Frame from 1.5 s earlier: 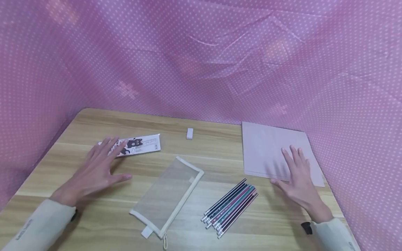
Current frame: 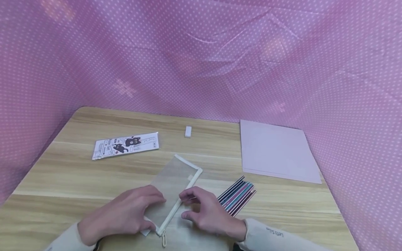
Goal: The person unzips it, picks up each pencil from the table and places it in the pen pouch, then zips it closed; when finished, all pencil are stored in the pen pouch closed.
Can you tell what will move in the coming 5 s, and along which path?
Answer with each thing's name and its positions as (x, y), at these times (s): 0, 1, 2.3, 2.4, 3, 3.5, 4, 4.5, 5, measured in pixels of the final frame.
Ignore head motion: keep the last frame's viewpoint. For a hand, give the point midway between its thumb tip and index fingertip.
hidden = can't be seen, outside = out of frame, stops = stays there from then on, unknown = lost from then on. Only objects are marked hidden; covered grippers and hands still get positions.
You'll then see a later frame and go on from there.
translucent mesh pen pouch: (167, 193) (160, 189) (169, 183) (170, 183) (172, 184) (178, 185) stops
left hand: (157, 215) (158, 223) (169, 217) (170, 217) (173, 217) (173, 218) (172, 220) (172, 221) (175, 215)
right hand: (178, 206) (174, 218) (182, 212) (183, 211) (187, 202) (196, 181) (203, 163) (206, 156) (207, 158)

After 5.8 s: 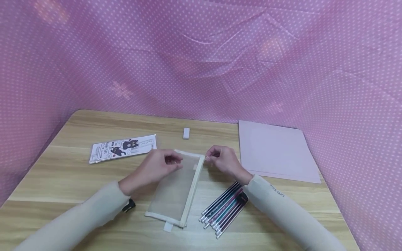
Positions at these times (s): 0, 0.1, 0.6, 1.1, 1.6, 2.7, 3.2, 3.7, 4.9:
translucent mesh pen pouch: (177, 188) (177, 188) (174, 188) (174, 188) (175, 185) (174, 180) stops
left hand: (180, 164) (184, 161) (193, 171) (186, 174) (184, 179) (181, 175) stops
right hand: (204, 158) (203, 158) (201, 158) (200, 159) (203, 156) (218, 151) (235, 165) (226, 186) (227, 186)

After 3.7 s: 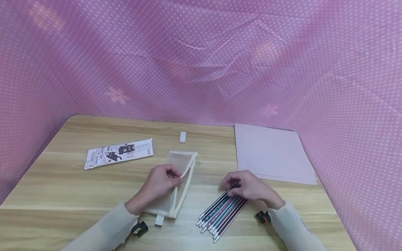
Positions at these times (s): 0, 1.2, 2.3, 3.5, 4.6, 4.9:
black striped pencil: (219, 199) (222, 195) (213, 181) (188, 187) hidden hidden
right hand: (222, 189) (224, 190) (216, 183) (184, 180) (186, 172) (199, 163)

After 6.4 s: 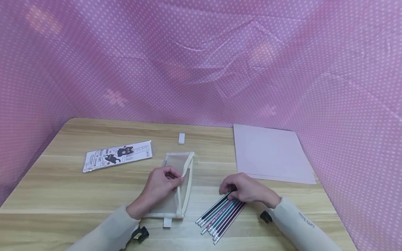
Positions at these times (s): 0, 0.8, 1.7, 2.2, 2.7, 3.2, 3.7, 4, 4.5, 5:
dark striped pencil: (217, 204) (218, 193) (200, 185) (181, 189) hidden hidden hidden hidden hidden hidden
right hand: (222, 195) (220, 188) (195, 183) (177, 180) (170, 186) (187, 170) (216, 160) (223, 176) (220, 199) (221, 197)

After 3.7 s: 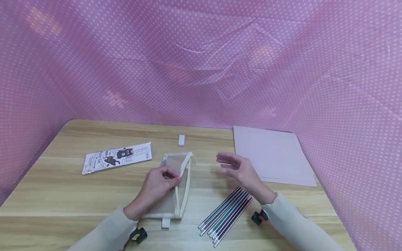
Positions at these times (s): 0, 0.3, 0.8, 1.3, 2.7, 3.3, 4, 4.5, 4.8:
black and silver pencil: (219, 207) (219, 207) (219, 207) (218, 205) (201, 184) (180, 191) hidden hidden hidden
right hand: (216, 162) (224, 178) (220, 201) (221, 200) (196, 181) (178, 178) (171, 181) (172, 182) (176, 179)

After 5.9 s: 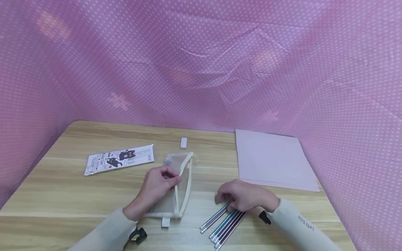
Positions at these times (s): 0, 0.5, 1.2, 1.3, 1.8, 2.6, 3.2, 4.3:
teal striped pencil: (220, 210) (224, 213) (223, 206) (222, 203) (222, 172) (198, 187) (187, 186) (171, 194)
right hand: (220, 205) (228, 210) (225, 204) (223, 200) (217, 174) (190, 182) (183, 176) (171, 176)

